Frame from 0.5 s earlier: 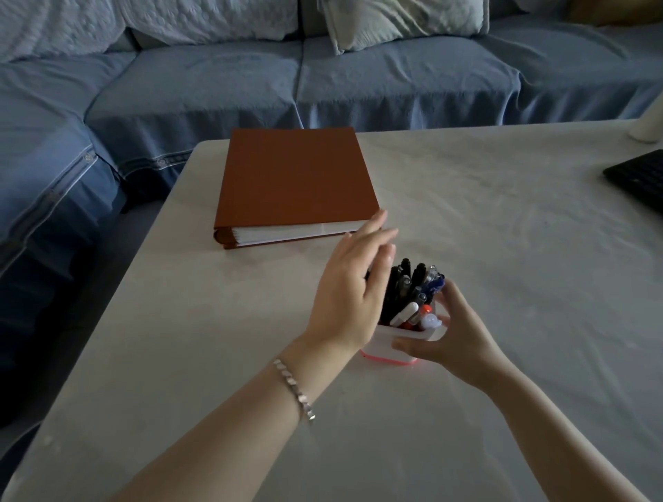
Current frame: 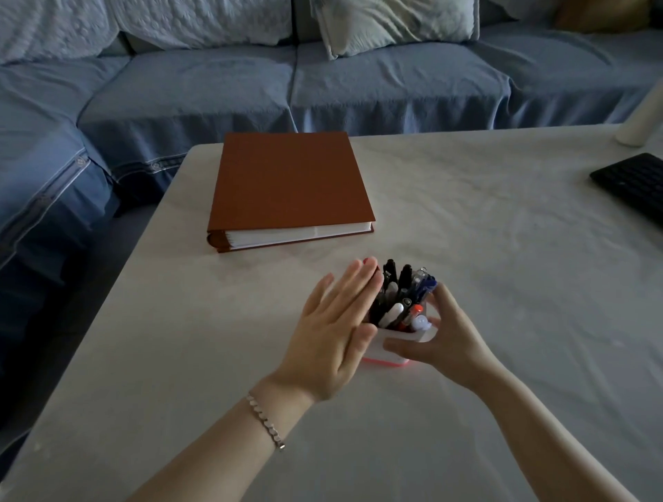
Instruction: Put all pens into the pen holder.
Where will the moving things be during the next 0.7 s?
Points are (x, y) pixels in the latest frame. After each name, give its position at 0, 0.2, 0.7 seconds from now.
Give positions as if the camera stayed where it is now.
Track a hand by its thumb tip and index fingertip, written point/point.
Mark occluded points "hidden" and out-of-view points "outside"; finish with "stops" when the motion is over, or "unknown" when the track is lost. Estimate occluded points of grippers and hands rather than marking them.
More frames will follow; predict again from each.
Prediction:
white and pink pen holder filled with pens: (394, 330) (392, 331) (386, 319)
left hand: (369, 307)/(375, 263) (372, 262)/(383, 237) (366, 327)/(365, 283)

